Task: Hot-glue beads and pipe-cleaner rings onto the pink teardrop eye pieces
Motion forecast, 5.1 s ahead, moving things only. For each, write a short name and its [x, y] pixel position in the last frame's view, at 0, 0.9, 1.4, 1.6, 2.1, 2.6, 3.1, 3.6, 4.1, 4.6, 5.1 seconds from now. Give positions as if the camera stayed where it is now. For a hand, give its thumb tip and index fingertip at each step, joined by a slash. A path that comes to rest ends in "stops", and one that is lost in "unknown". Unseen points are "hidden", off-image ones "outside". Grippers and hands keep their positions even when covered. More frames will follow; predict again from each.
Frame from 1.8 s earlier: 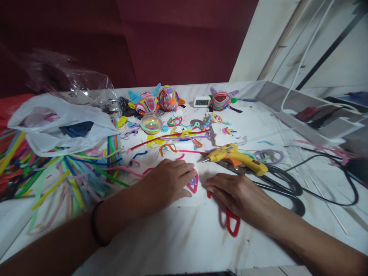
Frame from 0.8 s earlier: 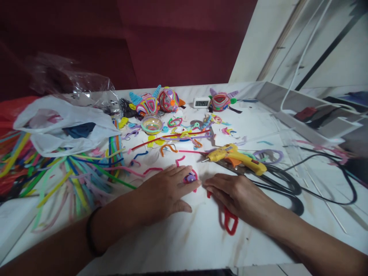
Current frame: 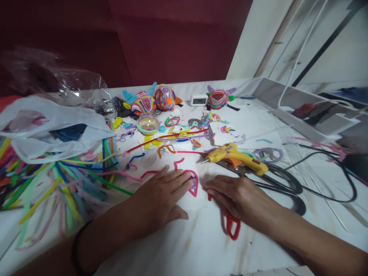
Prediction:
red pipe-cleaner bundle: [231, 220] [228, 231] [228, 236] [224, 230] [216, 217] stops
left hand: [187, 214]/[195, 184] [158, 180]/[163, 181] [156, 174]/[157, 181] [155, 174]/[161, 175] [181, 173]/[184, 179] [185, 174]/[190, 177] [186, 174]/[191, 175] [186, 174]/[191, 175] [187, 172]/[191, 177] [186, 172]/[191, 177] [184, 173]/[191, 177]
right hand: [211, 191]/[203, 192] [207, 211]/[201, 215] [206, 212]/[199, 214] [205, 204]/[198, 207] [206, 186]/[195, 184] [204, 183]/[194, 182] [204, 183]/[197, 186] [204, 186]/[197, 186] stops

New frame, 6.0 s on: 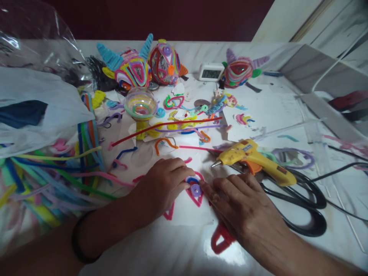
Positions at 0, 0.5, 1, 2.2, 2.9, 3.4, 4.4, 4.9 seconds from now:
left hand: [187, 180]/[195, 179] [188, 180]/[197, 178] [190, 179]/[195, 182] [189, 183]/[190, 182] [189, 185]/[186, 188] [188, 186]/[187, 185] [185, 182]/[185, 183] [174, 174]/[187, 177]
right hand: [217, 195]/[203, 189] [218, 195]/[203, 187] [217, 196]/[203, 188] [219, 196]/[202, 186] [215, 196]/[203, 190] [217, 199]/[203, 188] [238, 211]/[220, 202] [260, 221]/[245, 210]

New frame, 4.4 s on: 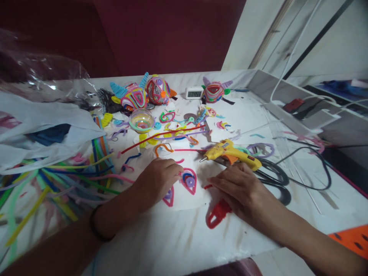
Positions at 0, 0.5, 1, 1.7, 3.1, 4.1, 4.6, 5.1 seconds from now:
red pipe-cleaner bundle: [219, 211] [219, 211] [221, 214] [205, 237] [215, 254] [214, 248] [228, 250] [228, 250]
pink teardrop eye piece with purple bead: [189, 181] [189, 181] [189, 181] [189, 181] [189, 181] [198, 183] [203, 187] [203, 187]
pink teardrop eye piece with purple bead: [168, 195] [168, 195] [168, 195] [168, 195] [168, 195] [177, 200] [183, 205] [183, 205]
blue pipe-cleaner arc: [187, 176] [187, 176] [187, 176] [187, 176] [187, 176] [194, 178] [199, 181] [199, 181]
white paper sheet: [180, 194] [180, 194] [180, 194] [180, 194] [180, 194] [189, 200] [193, 203] [195, 203]
left hand: [181, 174]/[181, 177] [170, 161]/[180, 163] [167, 175]/[173, 175] [171, 198]/[176, 200] [148, 184]/[158, 179] [157, 179]/[173, 173] [178, 184]/[187, 178] [184, 184]/[188, 179]
right hand: [220, 188]/[207, 185] [234, 191]/[224, 186] [216, 191]/[211, 191] [187, 209]/[189, 211] [203, 229]/[196, 234] [219, 238]/[202, 224] [229, 246]/[212, 233] [232, 246]/[219, 236]

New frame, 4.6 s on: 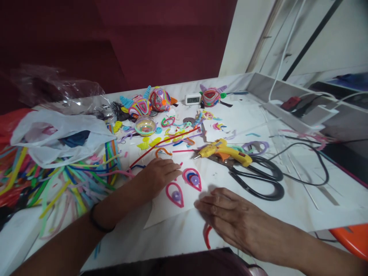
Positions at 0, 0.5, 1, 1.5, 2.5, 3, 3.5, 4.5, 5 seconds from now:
yellow hot glue gun: [224, 150] [224, 150] [224, 150] [224, 150] [224, 150] [224, 150] [224, 150] [226, 141] [236, 148]
red pipe-cleaner bundle: [208, 232] [208, 232] [208, 232] [208, 232] hidden hidden [216, 184] [233, 191] [233, 191]
left hand: [174, 178]/[182, 174] [177, 177]/[183, 174] [189, 174]/[195, 176] [191, 176]/[195, 177] [191, 180]/[195, 177] [190, 180]/[195, 176] [191, 178]/[195, 177] [186, 176]/[194, 176] [186, 176]/[195, 174]
right hand: [213, 229]/[200, 219] [217, 230]/[208, 224] [216, 226]/[207, 222] [216, 226]/[206, 221] [206, 190]/[197, 182] [200, 190]/[192, 182] [220, 176]/[212, 166] [235, 149]/[239, 152] unknown

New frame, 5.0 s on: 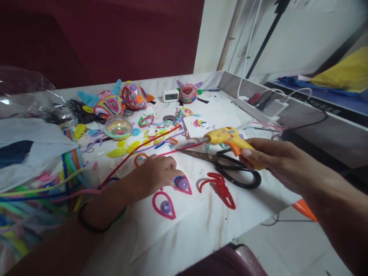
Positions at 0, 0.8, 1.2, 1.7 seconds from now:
yellow hot glue gun: [220, 144] [244, 159] [239, 164] [231, 163]
left hand: [172, 181]/[182, 177] [180, 182]/[187, 183] stops

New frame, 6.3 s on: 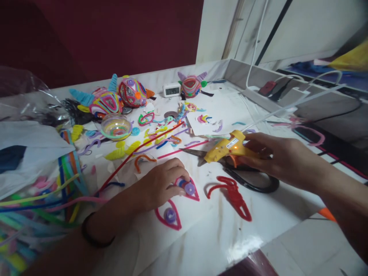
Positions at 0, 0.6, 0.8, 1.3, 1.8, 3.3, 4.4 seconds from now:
right hand: [239, 153]/[241, 144] [203, 201]/[193, 194] [202, 201]/[191, 192] [201, 200]/[188, 189] [201, 199]/[187, 190] stops

